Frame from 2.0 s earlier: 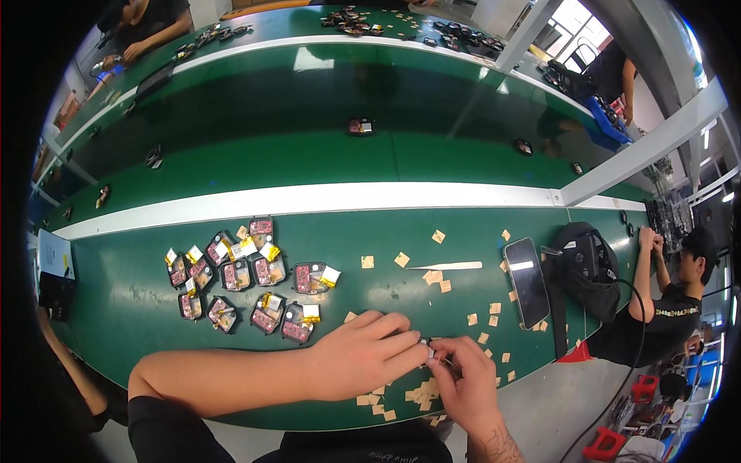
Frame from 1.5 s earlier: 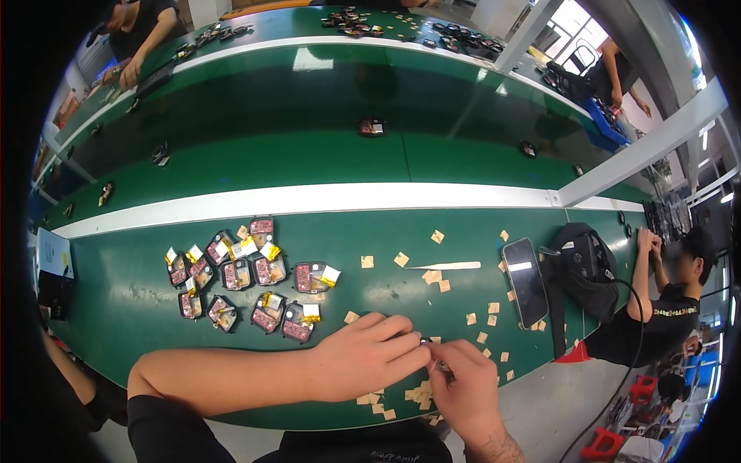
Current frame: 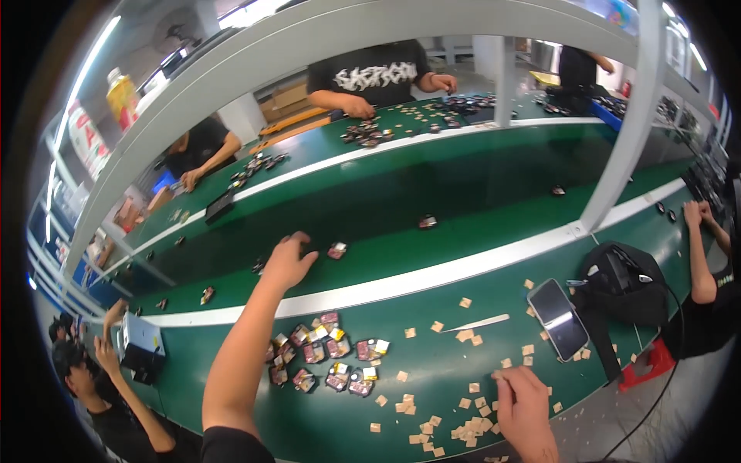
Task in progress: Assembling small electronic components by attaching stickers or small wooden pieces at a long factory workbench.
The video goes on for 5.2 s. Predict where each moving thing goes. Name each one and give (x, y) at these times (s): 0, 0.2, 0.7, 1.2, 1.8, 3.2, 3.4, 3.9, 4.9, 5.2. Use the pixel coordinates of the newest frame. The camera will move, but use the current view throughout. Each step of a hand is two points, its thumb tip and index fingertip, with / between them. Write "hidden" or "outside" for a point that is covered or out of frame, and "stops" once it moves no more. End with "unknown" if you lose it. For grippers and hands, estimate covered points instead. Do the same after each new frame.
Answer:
small black electronic module with battery: (369, 350) (369, 350) (428, 360) (467, 389) (480, 396) (468, 391) (464, 388) (465, 387) (471, 391) (458, 377)
left hand: (322, 254)/(313, 239) (346, 319)/(349, 290) (422, 373)/(431, 358) (444, 403)/(461, 377) (453, 408)/(471, 385) (445, 405)/(452, 398) (445, 405)/(456, 396) (442, 405)/(462, 392) (457, 407)/(473, 389) (451, 383)/(459, 365)
right hand: (506, 380)/(503, 376) (499, 379)/(500, 374) (489, 389)/(486, 379) (480, 410)/(466, 393) (486, 400)/(483, 394) (476, 400)/(471, 383) (475, 400)/(473, 383) (473, 398)/(471, 386) (476, 400)/(478, 386) (469, 397)/(476, 377)

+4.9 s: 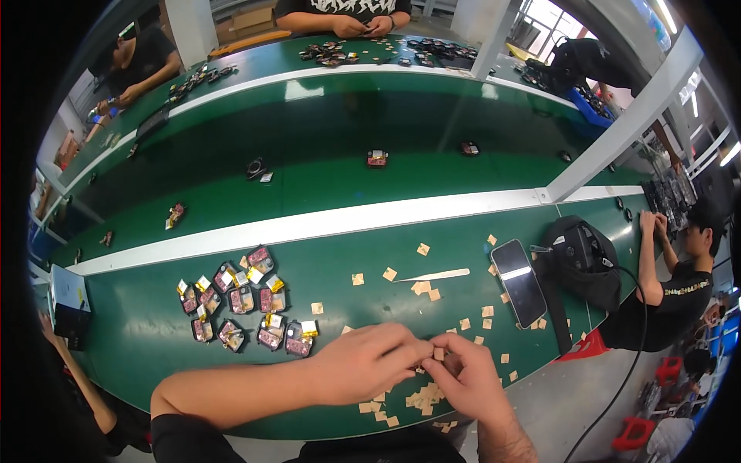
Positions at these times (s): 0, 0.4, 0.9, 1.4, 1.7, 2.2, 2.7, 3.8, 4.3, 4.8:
small black electronic module with battery: (426, 357) (413, 340) (335, 165) (353, 166) stops
small black electronic module with battery: (258, 170) (258, 170) (268, 167) (276, 165) (355, 245) (414, 330) (397, 338) (404, 352) stops
left hand: (407, 372)/(426, 354) (399, 344)/(409, 324) (303, 170)/(301, 160) (277, 176)/(284, 151) (337, 231)/(354, 225) (394, 357)/(411, 316) (404, 356)/(415, 329) (404, 368)/(416, 349) (403, 368)/(415, 352) (404, 371)/(417, 357)
right hand: (426, 364)/(427, 348) (420, 361)/(427, 338) (436, 357)/(435, 350) (428, 351)/(428, 348) (431, 349)/(431, 342) (437, 362)/(428, 345) (441, 352)/(436, 346) (444, 354)/(442, 344) (448, 352)/(448, 346) (446, 368)/(440, 351)

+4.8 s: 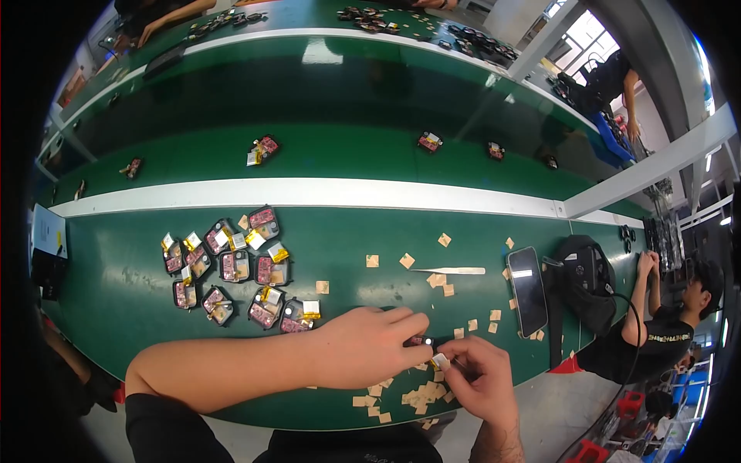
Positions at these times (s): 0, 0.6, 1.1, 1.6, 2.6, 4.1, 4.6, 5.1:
small black electronic module with battery: (424, 347) (426, 346) (428, 347) (431, 351) (434, 351) (441, 359) stops
right hand: (445, 367)/(442, 349) (442, 367)/(442, 346) (445, 362)/(449, 345) (448, 365)/(450, 347) (434, 361)/(439, 345) (427, 361)/(432, 348) stops

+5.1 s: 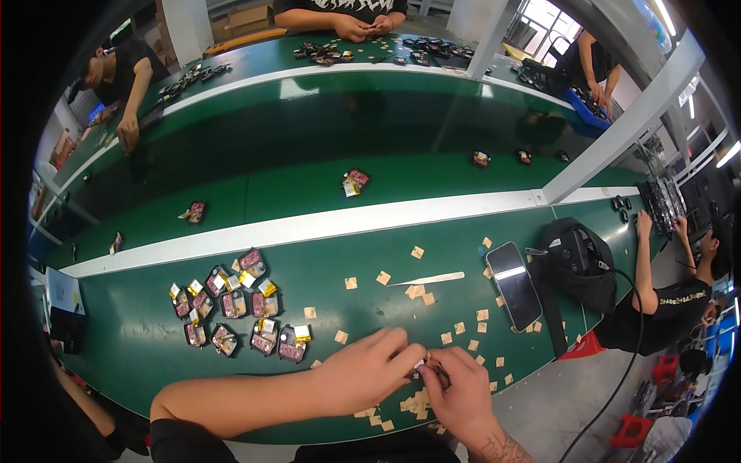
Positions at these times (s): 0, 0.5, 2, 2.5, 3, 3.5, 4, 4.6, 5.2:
small black electronic module with battery: (419, 366) (424, 364) (481, 367) (366, 176) (385, 166) stops
small black electronic module with battery: (355, 182) (355, 182) (355, 182) (355, 182) (389, 166) (428, 191) (392, 348) (411, 369) (412, 372)
thin metal hand tool: (439, 373) (440, 374) hidden hidden hidden hidden hidden (409, 372) (417, 372)
left hand: (408, 381)/(415, 360) (412, 386)/(416, 361) (411, 337)/(426, 328) (333, 169)/(341, 147) (405, 182)/(417, 158) (431, 210)/(436, 189) (390, 378)/(403, 346) (384, 385)/(389, 358) (382, 384)/(386, 356)
right hand: (424, 369)/(426, 355) (424, 369)/(425, 357) (434, 362)/(444, 346) (436, 353)/(438, 346) (429, 353)/(432, 348) (442, 349)/(440, 336) (458, 347)/(452, 327) (423, 377)/(421, 374) (429, 377)/(428, 374)

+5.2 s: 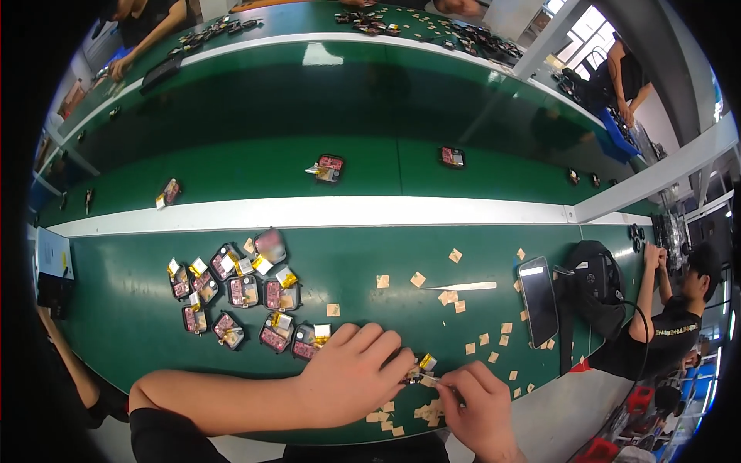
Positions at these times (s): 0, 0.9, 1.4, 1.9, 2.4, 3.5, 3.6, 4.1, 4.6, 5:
small black electronic module with battery: (417, 370) (417, 376) (426, 371) (420, 367) (422, 372) (421, 301) (402, 198) (423, 183) (448, 164) (448, 164)
small black electronic module with battery: (328, 169) (328, 169) (328, 169) (328, 169) (328, 169) (328, 169) (328, 169) (449, 172) (452, 379) (430, 378)
thin metal hand tool: (434, 379) (446, 380) (454, 380) (438, 383) (438, 389) (444, 369) hidden hidden hidden hidden
left hand: (396, 388)/(406, 361) (397, 387)/(411, 369) (390, 382)/(404, 371) (385, 384)/(405, 368) (398, 388)/(420, 363) (387, 298)/(385, 281) (381, 194)/(375, 182) (416, 184)/(437, 151) (408, 379)/(437, 343) (405, 384)/(419, 350)
right hand: (445, 385)/(446, 383) (422, 386)/(421, 367) (440, 381)/(436, 360) (425, 380)/(421, 357) (419, 378)/(420, 366) (430, 371)/(436, 351) (439, 379)/(440, 365) (437, 380)/(439, 370) (438, 379)/(443, 372) (439, 388)/(431, 368)

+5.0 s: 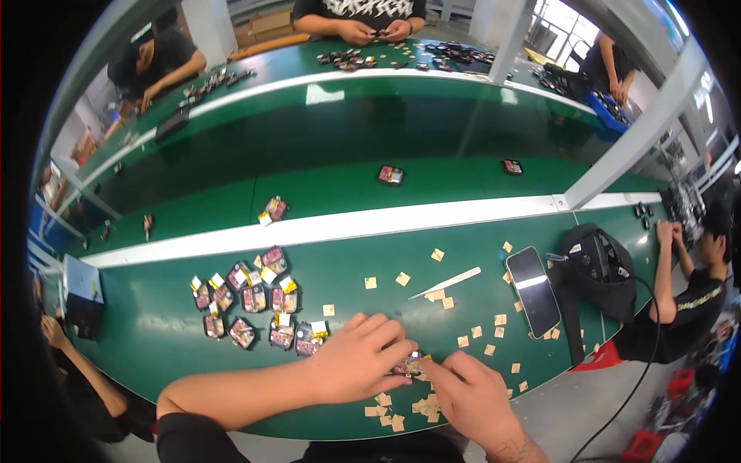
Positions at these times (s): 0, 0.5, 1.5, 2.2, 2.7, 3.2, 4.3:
small black electronic module with battery: (411, 366) (426, 372) (424, 372) (421, 365) (417, 365) (423, 371) (408, 179)
small black electronic module with battery: (273, 210) (273, 210) (273, 210) (273, 210) (273, 210) (273, 210) (372, 192)
thin metal hand tool: hidden (455, 378) (452, 380) (438, 381) (436, 385) (448, 379) hidden
left hand: (404, 383)/(414, 348) (409, 390)/(406, 362) (393, 377)/(407, 372) (394, 379)/(403, 368) (394, 379)/(404, 368) (398, 381)/(420, 371) (372, 204)/(376, 177)
right hand: (438, 385)/(426, 364) (438, 380)/(441, 365) (444, 383)/(435, 358) (425, 379)/(423, 361) (422, 376)/(417, 361) (416, 377)/(422, 360) (436, 364)/(438, 353)

